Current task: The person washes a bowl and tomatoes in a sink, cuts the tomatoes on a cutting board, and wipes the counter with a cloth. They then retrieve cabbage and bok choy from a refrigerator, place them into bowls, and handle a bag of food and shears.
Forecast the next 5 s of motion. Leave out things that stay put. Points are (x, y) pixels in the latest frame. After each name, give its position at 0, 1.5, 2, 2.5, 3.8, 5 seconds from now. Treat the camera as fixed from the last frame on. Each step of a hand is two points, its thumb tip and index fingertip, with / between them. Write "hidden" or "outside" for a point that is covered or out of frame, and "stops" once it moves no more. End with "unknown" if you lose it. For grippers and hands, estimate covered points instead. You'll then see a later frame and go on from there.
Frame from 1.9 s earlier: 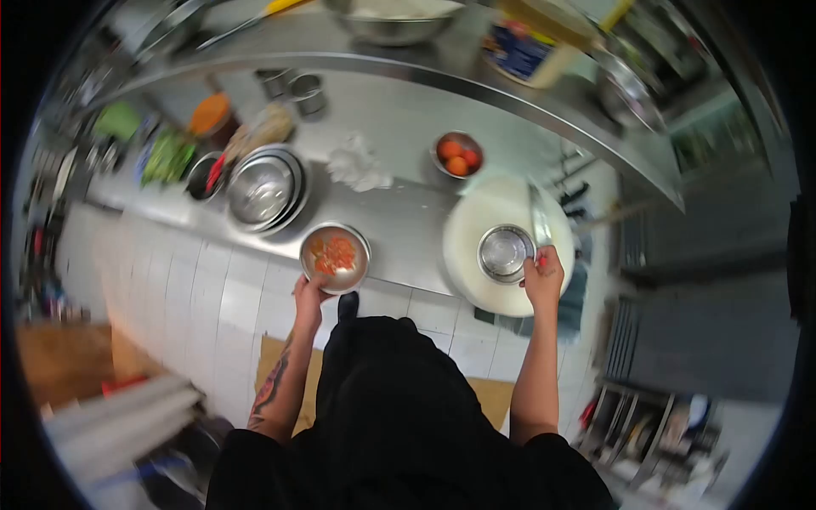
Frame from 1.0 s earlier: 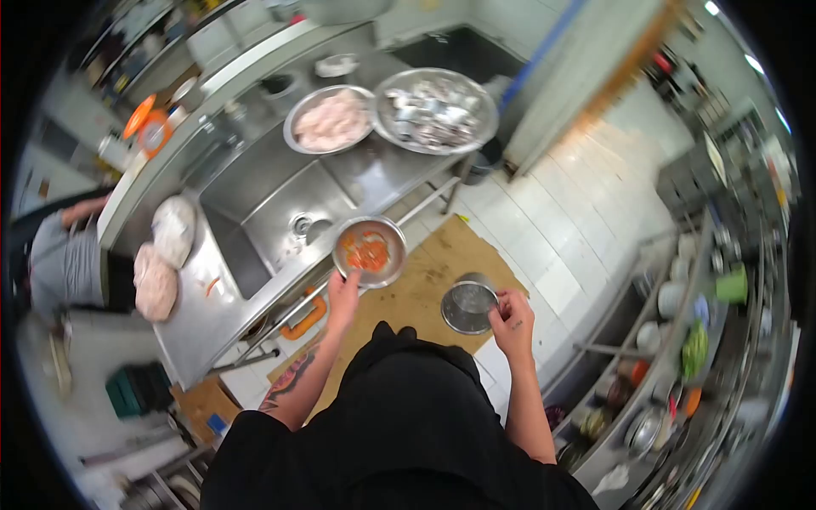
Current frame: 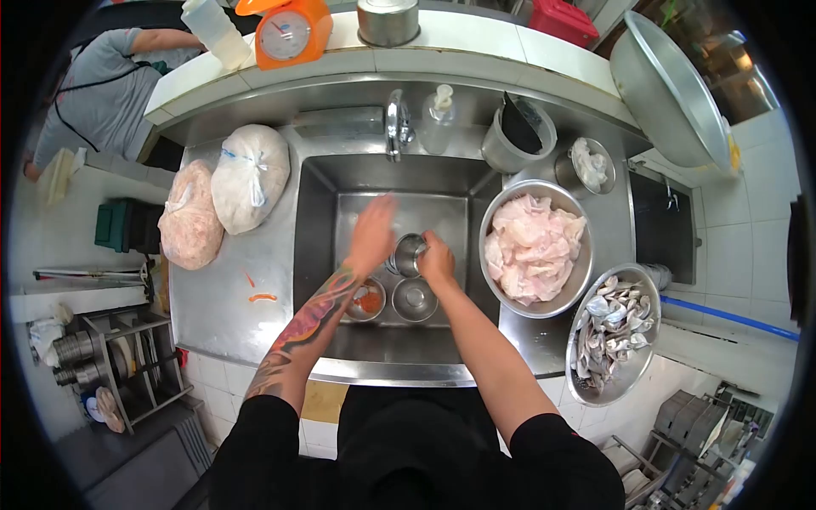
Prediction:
cylindrical steel cup: (409, 255) (397, 202) (397, 203) (397, 222) (395, 211) (337, 252)
left hand: (386, 231)/(393, 203) (374, 193)/(395, 195) (381, 198)/(391, 205) (388, 187)/(400, 185) (379, 189)/(384, 187) (361, 276)/(356, 269)
right hand: (425, 247)/(425, 234) (380, 205)/(378, 219) (387, 202)/(380, 208) (414, 199)/(401, 201) (421, 189)/(406, 189) (371, 251)/(370, 247)

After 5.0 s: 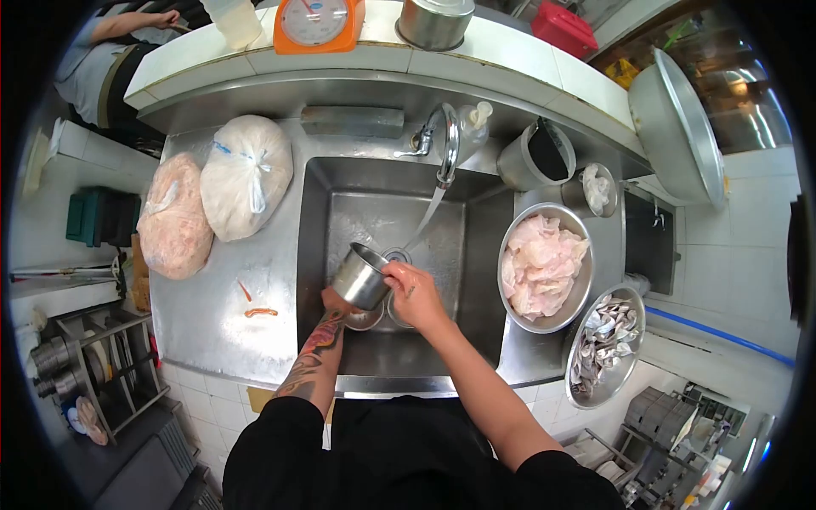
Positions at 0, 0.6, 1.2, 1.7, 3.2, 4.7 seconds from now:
small steel bowl with vegetable scraps: (362, 311) (361, 310) (362, 294) (410, 296) (419, 297) hidden
cylindrical steel cup: (361, 277) (541, 70) (531, 46) stops
small steel bowl with carrot shreds: hidden hidden hidden hidden (364, 299) (520, 281)
left hand: (358, 284)/(351, 276) (343, 290)/(342, 289) (348, 283)/(348, 276) (371, 288)/(383, 286) (342, 277)/(344, 262) (493, 278)/(496, 270)
right hand: (394, 274)/(392, 269) (548, 92)/(540, 80) (508, 186)/(502, 174) (419, 298)/(422, 287) (436, 296)/(437, 277) (543, 287)/(549, 267)

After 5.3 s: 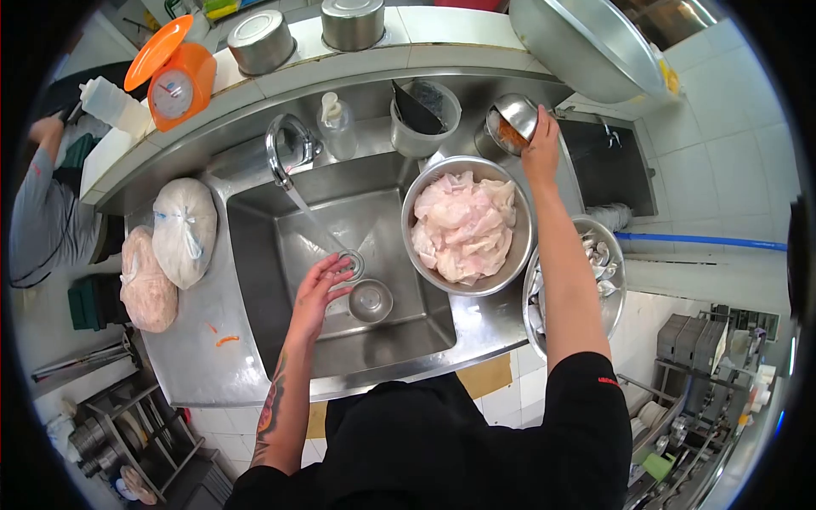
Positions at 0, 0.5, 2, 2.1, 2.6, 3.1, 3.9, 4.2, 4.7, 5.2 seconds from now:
small steel bowl with carrot shreds: (514, 122) (350, 197) (363, 300) stops
carrot peel strips: (227, 339) (227, 339) (231, 315) (266, 281) (505, 110) hidden hidden hidden hidden hidden
left hand: (331, 268)/(338, 251) (301, 191)/(310, 183) (234, 321)/(228, 312) (258, 312)/(256, 303) (325, 230)/(324, 214) (292, 202)/(304, 198) (337, 310)/(320, 288) (305, 382)/(289, 357) outside (454, 467)/(459, 464)
right hand: (534, 133)/(542, 101) (372, 212)/(385, 175) (269, 301)/(266, 309) (266, 287)/(257, 300) (508, 92)/(502, 93) (304, 199)/(300, 201) (359, 305)/(363, 289) (298, 346)/(294, 339) (266, 424)/(267, 423) outside

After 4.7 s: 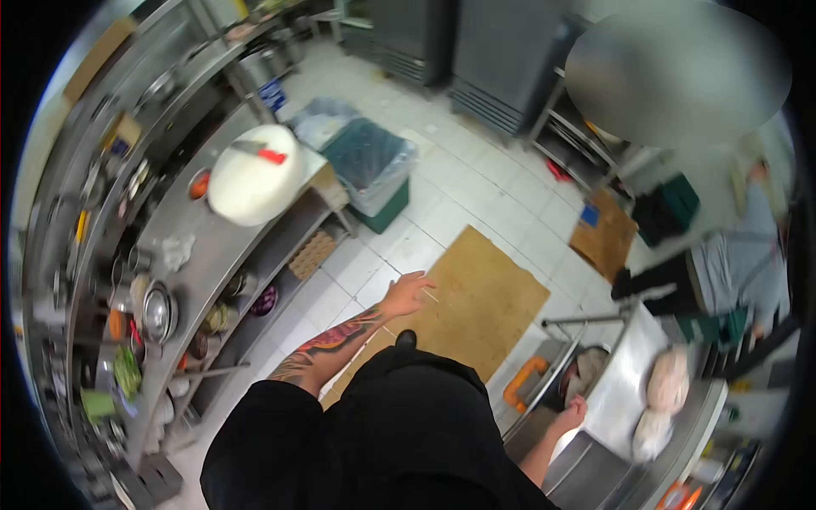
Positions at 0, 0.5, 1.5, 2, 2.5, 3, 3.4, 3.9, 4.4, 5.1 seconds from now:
white cloth: (177, 251) (177, 251) (198, 228) (195, 293) (192, 283) stops
small steel tomato bowl: (200, 185) (200, 185) (200, 185) (200, 185) (203, 192) (215, 311) (381, 433) outside outside outside
large orange-red tomato: hidden hidden (196, 189) (196, 189) (199, 195) (208, 312) (377, 440) outside outside outside
small red tomato: hidden hidden (202, 180) (202, 180) (205, 184) (216, 299) (387, 427) outside outside outside
medium orange-red tomato: hidden hidden (202, 190) (202, 190) (206, 195) (223, 321) (397, 435) outside outside (591, 508)
left hand: (420, 299)/(434, 285) (322, 374)/(313, 370) (198, 226)/(191, 217) (196, 294)/(196, 292) (204, 200)/(205, 205) (221, 335)/(226, 330) (398, 442)/(395, 441) outside outside outside
right hand: (574, 402)/(573, 400) (526, 186)/(523, 190) (339, 176)/(340, 173) (263, 166)/(260, 168) (253, 202)/(249, 203) (219, 290)/(220, 285) (373, 425)/(373, 425) outside outside outside

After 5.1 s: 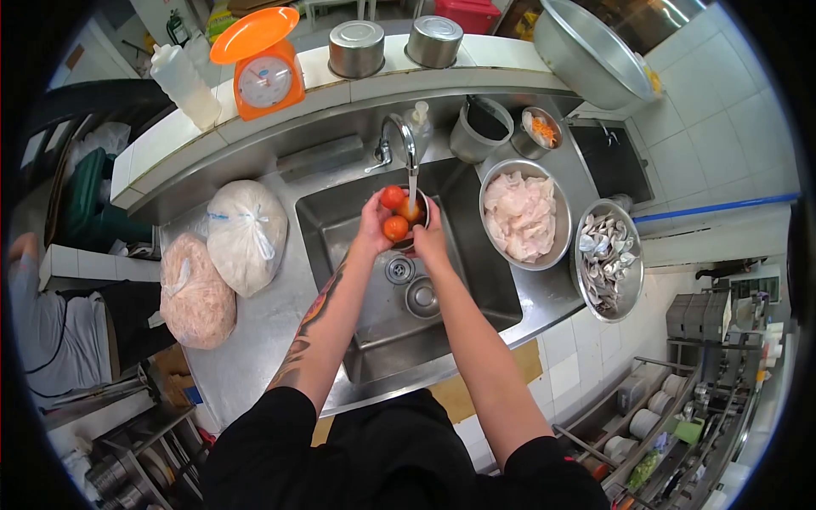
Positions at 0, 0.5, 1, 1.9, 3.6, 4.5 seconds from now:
small steel tomato bowl: (405, 218) (398, 213) (411, 225) (431, 274) outside outside
large orange-red tomato: (409, 209) (408, 211) (407, 213) (404, 270) hidden hidden
small red tomato: (391, 198) (404, 215) (416, 231) (421, 278) hidden outside
medium orange-red tomato: (395, 228) (395, 231) (396, 233) (398, 295) hidden outside
left hand: (384, 185)/(411, 190) (412, 214)/(412, 201) (400, 179)/(396, 164) (399, 246)/(417, 261) (559, 399)/(555, 391) outside
right hand: (418, 221)/(428, 195) (400, 227)/(400, 217) (411, 239)/(414, 226) (454, 267)/(451, 247) outside outside

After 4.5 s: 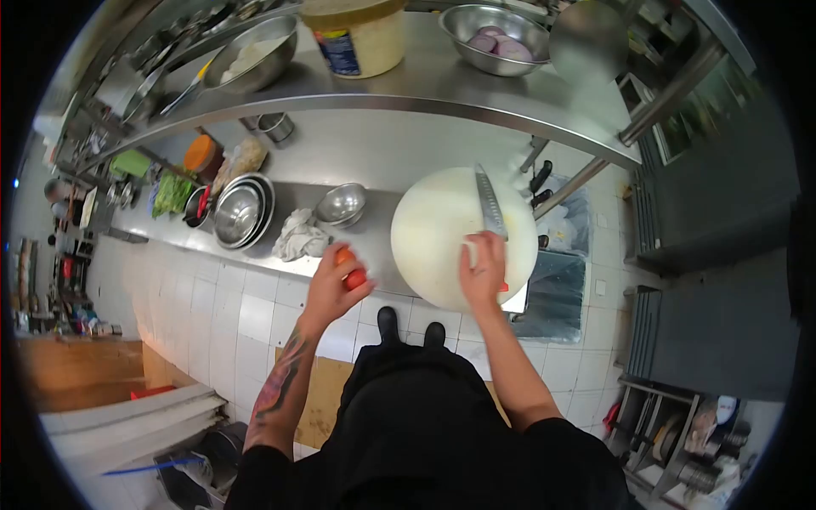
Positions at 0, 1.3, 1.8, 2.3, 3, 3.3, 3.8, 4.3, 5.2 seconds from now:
small red tomato: (354, 278) (461, 207) stops
medium orange-red tomato: (344, 258) (434, 232) (428, 228) (429, 232) (417, 233) (433, 246) (439, 243) (433, 247) (429, 250)
red-handled chef's knife: (492, 219) (510, 250) (457, 248) (435, 225) (461, 270) (467, 261) (454, 262) (447, 261) (446, 272)
left hand: (371, 281)/(361, 267) (431, 238)/(432, 222) (424, 230)/(422, 215) (429, 235)/(425, 225) (414, 234)/(411, 223) (433, 255)/(433, 242) (432, 255)/(435, 249) (423, 257)/(427, 253) (413, 260)/(421, 256)
right hand: (459, 247)/(464, 237) (518, 287)/(524, 284) (478, 279)/(486, 278) (458, 260)/(467, 260) (484, 296)/(492, 294) (489, 294)/(496, 293) (481, 297)/(488, 293) stops

